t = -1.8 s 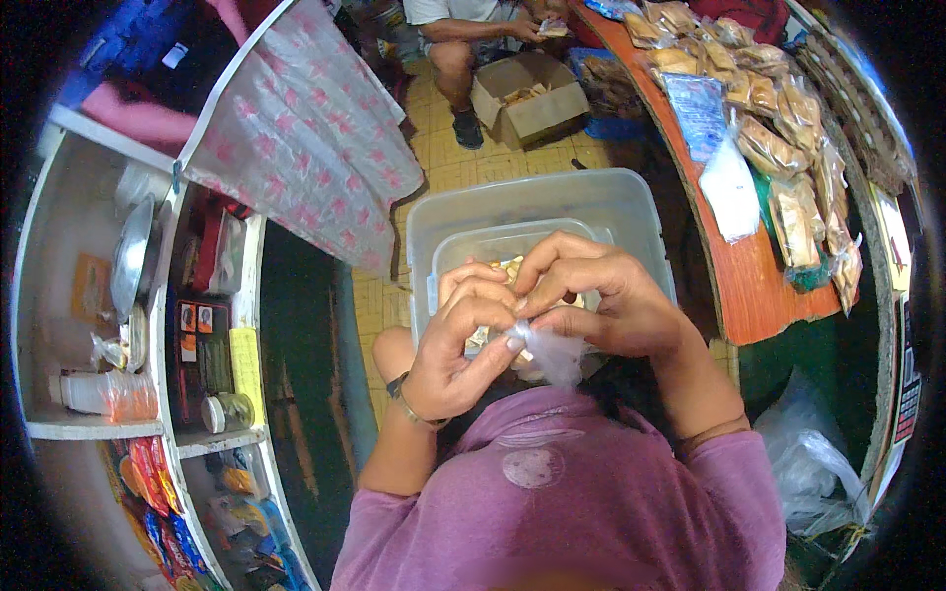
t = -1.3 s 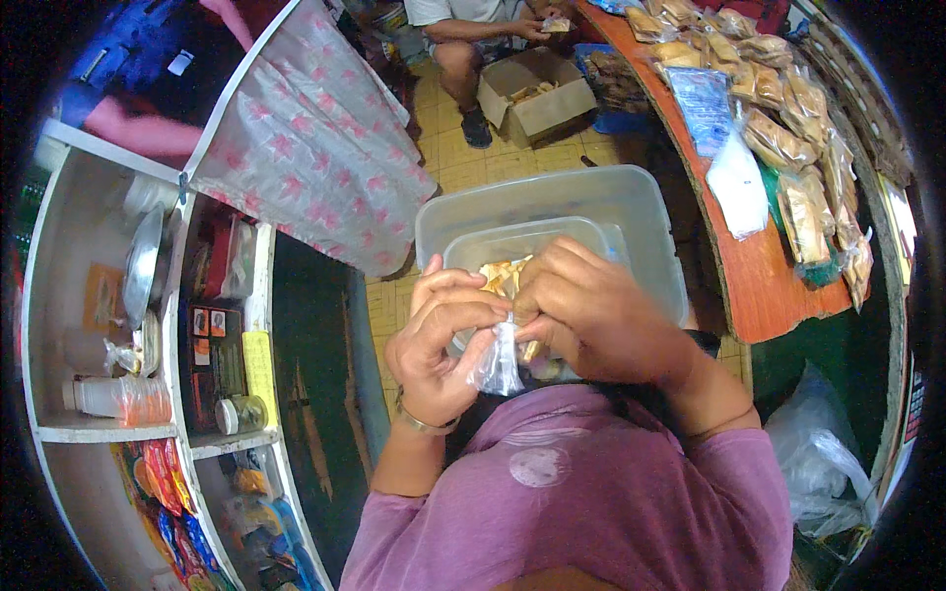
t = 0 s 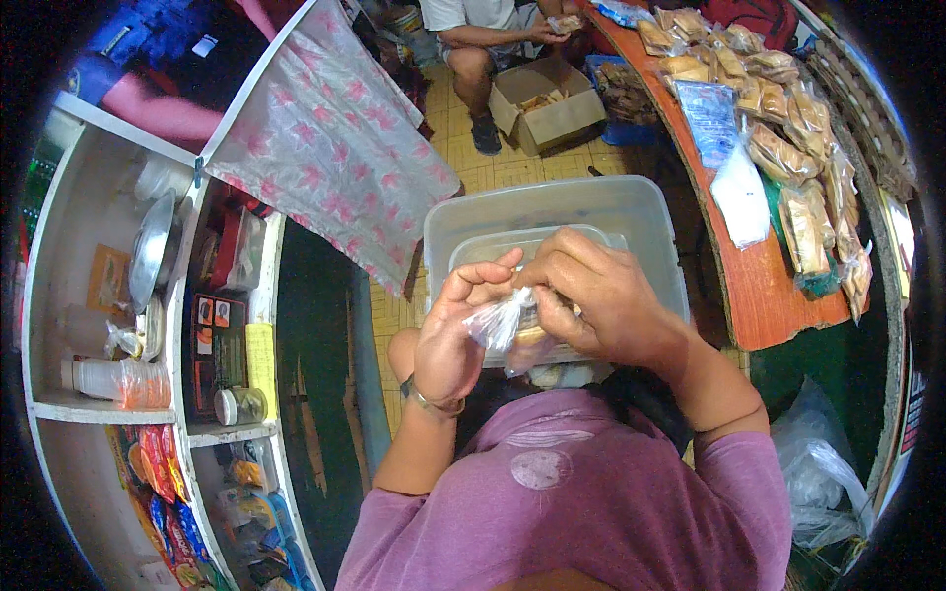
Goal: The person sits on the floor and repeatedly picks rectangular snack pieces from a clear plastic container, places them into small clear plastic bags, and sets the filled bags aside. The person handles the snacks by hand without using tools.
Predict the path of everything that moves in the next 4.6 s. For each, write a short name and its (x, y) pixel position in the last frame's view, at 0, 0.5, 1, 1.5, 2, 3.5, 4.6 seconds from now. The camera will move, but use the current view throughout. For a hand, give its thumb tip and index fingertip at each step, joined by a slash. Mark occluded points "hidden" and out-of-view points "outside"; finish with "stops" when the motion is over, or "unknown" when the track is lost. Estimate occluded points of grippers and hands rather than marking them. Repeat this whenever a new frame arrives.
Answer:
small clear bag of crackers: (525, 337) (521, 352) (524, 362) (533, 344) (530, 346) (545, 305) (543, 306)
left hand: (489, 304)/(497, 276) (514, 302)/(524, 282) (523, 312)/(535, 300) (524, 296)/(541, 291) (527, 300)/(541, 290) (520, 300)/(515, 299) (545, 324)/(542, 323)
right hand: (537, 307)/(529, 288) (538, 316)/(537, 294) (547, 303)/(548, 282) (554, 292)/(536, 272) (553, 291)/(547, 276) (557, 268)/(546, 254) (540, 292)/(539, 270)

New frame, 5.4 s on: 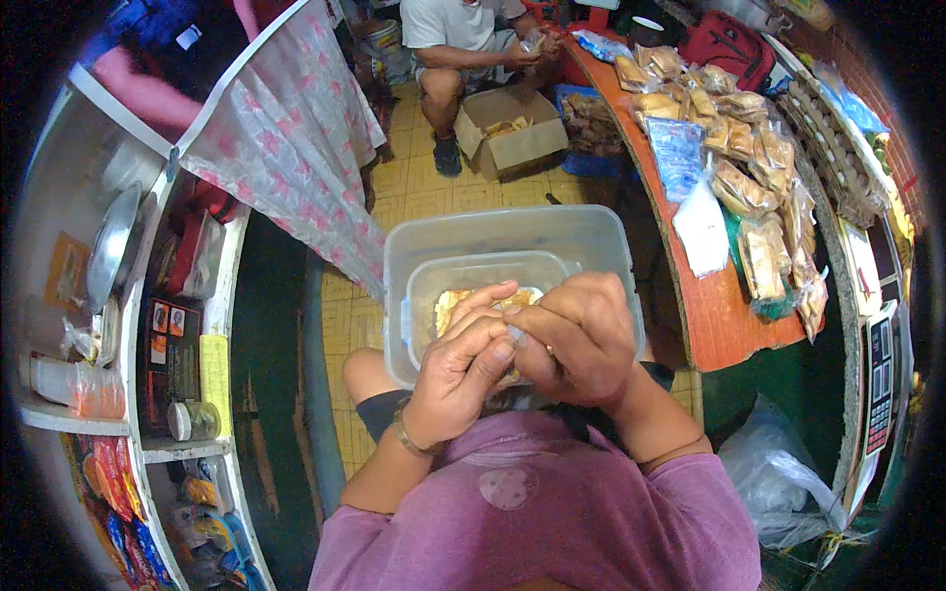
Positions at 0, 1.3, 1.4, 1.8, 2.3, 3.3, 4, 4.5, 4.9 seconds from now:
small clear bag of crackers: (513, 355) (515, 277) (517, 277) (484, 296) (502, 307) (504, 342) (505, 346) (511, 334) (514, 337)
left hand: (510, 345)/(528, 336) (444, 290)/(434, 245) (484, 302)/(459, 251) (502, 319)/(425, 249) (498, 332)/(449, 269) (520, 371)/(481, 285) (522, 349)/(527, 336) (520, 344)/(522, 332) (526, 349)/(528, 336)
right hand: (515, 340)/(514, 314) (552, 302)/(547, 263) (556, 299)/(547, 265) (548, 315)/(564, 261) (563, 338)/(567, 302) (536, 314)/(537, 299) (529, 336)/(531, 322) (528, 329)/(528, 313) (535, 333)/(537, 323)

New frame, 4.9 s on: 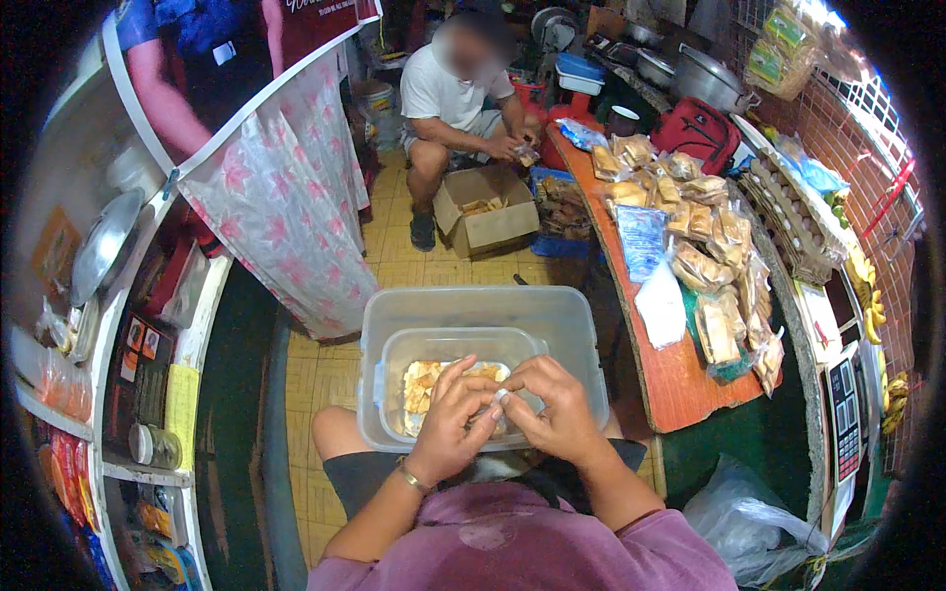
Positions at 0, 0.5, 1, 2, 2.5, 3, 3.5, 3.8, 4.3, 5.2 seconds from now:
small clear bag of crackers: (488, 402) (480, 397) (494, 391) (493, 398) (489, 387) (511, 227) (545, 185) (542, 209) (550, 237) (545, 242)
left hand: (498, 414)/(499, 402) (468, 397)/(462, 363) (383, 337)/(355, 321) (373, 340)/(353, 322) (375, 339)/(359, 328) (379, 334)/(362, 327) (379, 334)/(364, 329) (378, 334)/(363, 329) stops
right hand: (508, 398)/(510, 389) (509, 392)/(509, 384) (509, 386)/(510, 379) (505, 394)/(508, 390) (508, 378)/(509, 370) (553, 195)/(555, 181) (576, 141)/(576, 130) (568, 167)/(567, 160) (563, 209)/(566, 207) (562, 211)/(563, 208)

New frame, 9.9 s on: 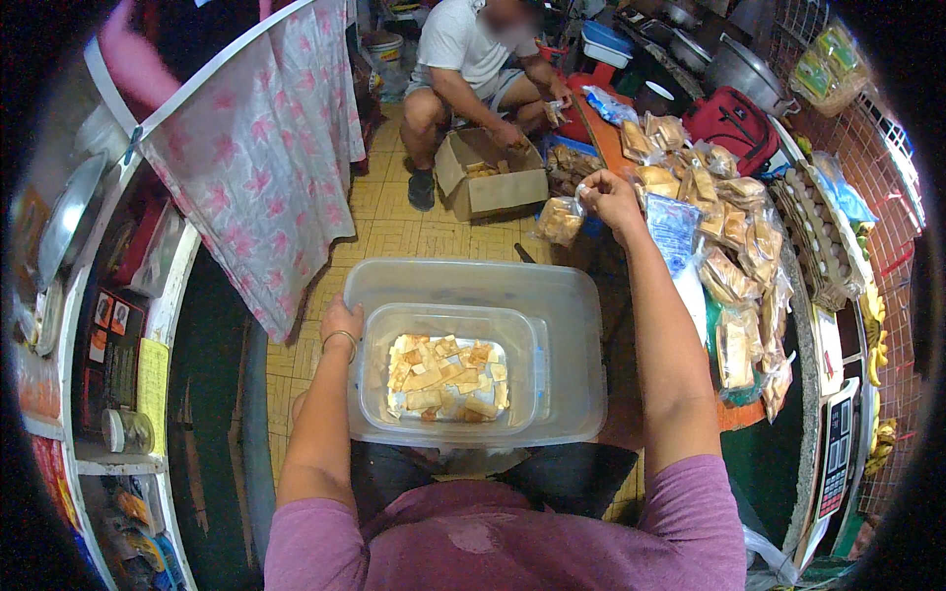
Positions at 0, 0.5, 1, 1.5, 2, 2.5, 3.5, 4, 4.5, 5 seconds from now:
small clear bag of crackers: (560, 220) (560, 220) (560, 220) (560, 220) (560, 220) (558, 221) (560, 219) (558, 211) (653, 138) (665, 147)
right hand: (580, 189)/(583, 189) (581, 189)/(583, 188) (580, 189)/(582, 188) (579, 191)/(581, 190) (579, 190)/(582, 190) (578, 191)/(581, 191) (578, 190)/(581, 189) (575, 181)/(579, 178) (691, 103)/(692, 105) (664, 171)/(670, 161)

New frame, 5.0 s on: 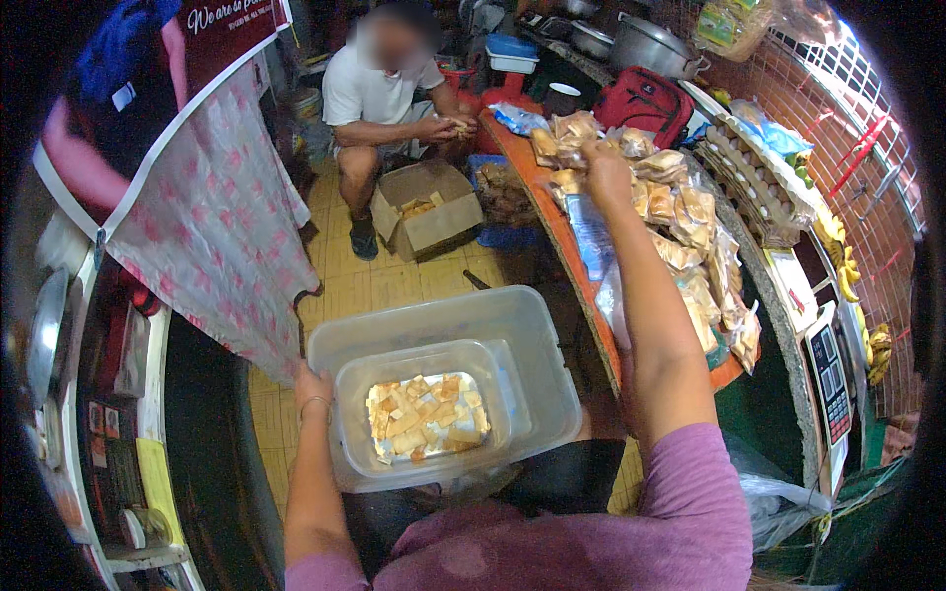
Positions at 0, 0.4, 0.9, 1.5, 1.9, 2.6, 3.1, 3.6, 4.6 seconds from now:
large clear plastic tub: (445, 386) (446, 388) (431, 394) (425, 391) (424, 390) (428, 393) (436, 387) stops
rectangular golden cracker pieces: hidden hidden hidden hidden hidden hidden (428, 389) (407, 398) (406, 367)
left hand: (324, 373)/(306, 364) (330, 368)/(307, 354) (408, 454)/(393, 436) (416, 463)/(410, 454) (416, 464)/(410, 455) (427, 456)/(420, 455) (422, 437)/(412, 433) (397, 427)/(374, 386) (427, 398)/(404, 350)
right hand: (582, 169)/(585, 157) (521, 154)/(509, 127) (436, 393)/(430, 384) (426, 431)/(428, 427) (432, 401)/(423, 392) (436, 396)/(432, 387) (432, 403)/(428, 380) (413, 423)/(413, 374) (428, 392)/(418, 366)

